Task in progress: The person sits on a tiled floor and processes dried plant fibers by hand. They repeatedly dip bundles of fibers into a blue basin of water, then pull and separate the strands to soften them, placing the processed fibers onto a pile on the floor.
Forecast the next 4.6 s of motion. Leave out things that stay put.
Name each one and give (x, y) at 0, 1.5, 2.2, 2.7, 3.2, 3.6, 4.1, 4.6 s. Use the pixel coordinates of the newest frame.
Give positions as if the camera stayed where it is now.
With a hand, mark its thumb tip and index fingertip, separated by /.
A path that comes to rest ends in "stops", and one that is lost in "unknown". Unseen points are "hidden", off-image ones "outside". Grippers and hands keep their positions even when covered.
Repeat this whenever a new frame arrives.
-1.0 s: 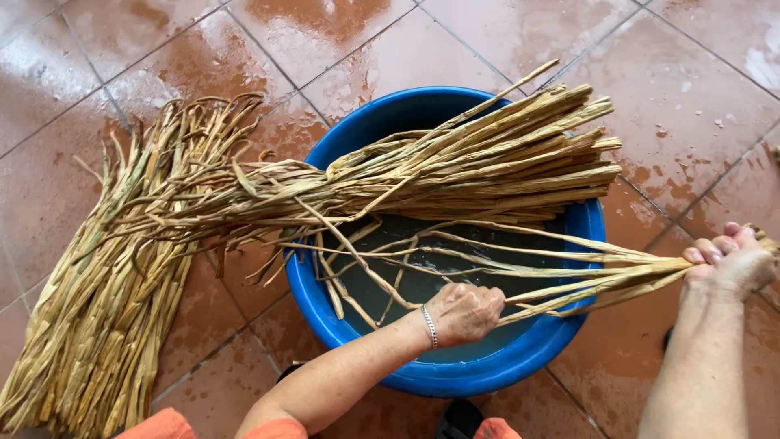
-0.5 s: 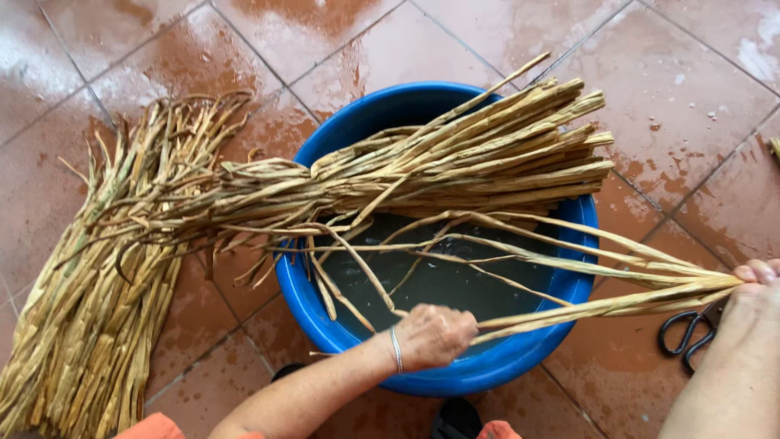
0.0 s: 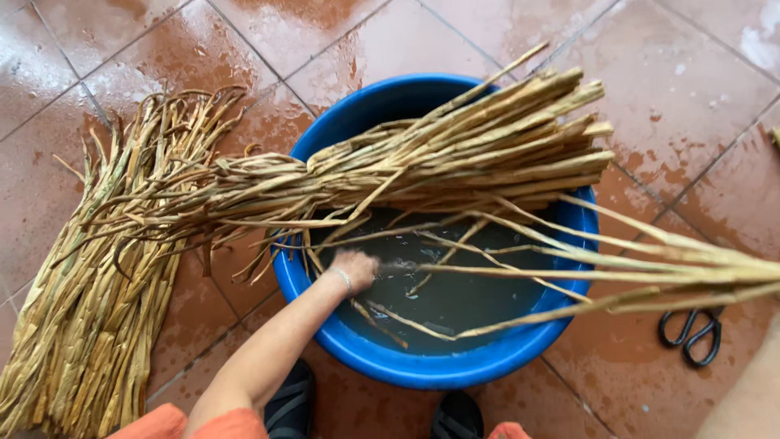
small bunch of dried plant fibers: (579, 278) (457, 268) (473, 282) (512, 279) (485, 265) (501, 257) (493, 275) (486, 272)
left hand: (372, 269)/(372, 270) (381, 266)/(378, 261) (413, 288)/(412, 233) (498, 293)/(500, 280) (457, 278)/(445, 279) (494, 288)/(484, 283) (426, 299)/(430, 293) (368, 271)/(351, 271)

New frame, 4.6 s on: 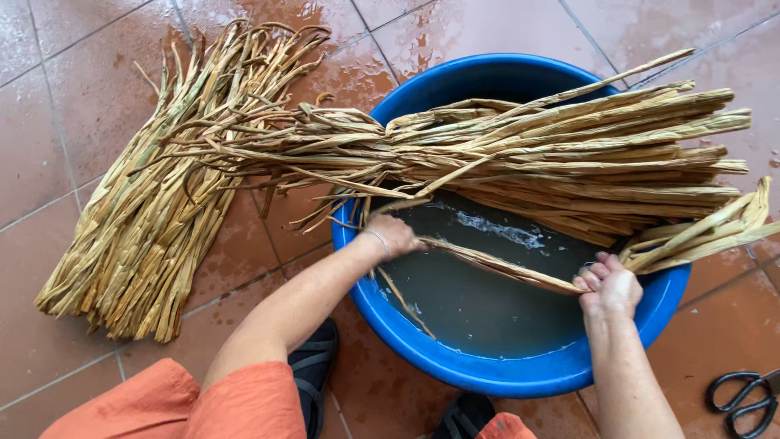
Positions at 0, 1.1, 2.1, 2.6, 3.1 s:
small bunch of dried plant fibers: (548, 282) (532, 290) (455, 296) (429, 309) (425, 311)
left hand: (422, 248)/(403, 243) (512, 309)/(495, 303) (518, 302)/(512, 268) (531, 319)/(511, 308) (549, 311)/(542, 289)
right hand: (612, 253)/(601, 255) (624, 245)/(609, 258) (528, 251)/(531, 253) (586, 240)/(574, 249) (584, 237)/(569, 255)

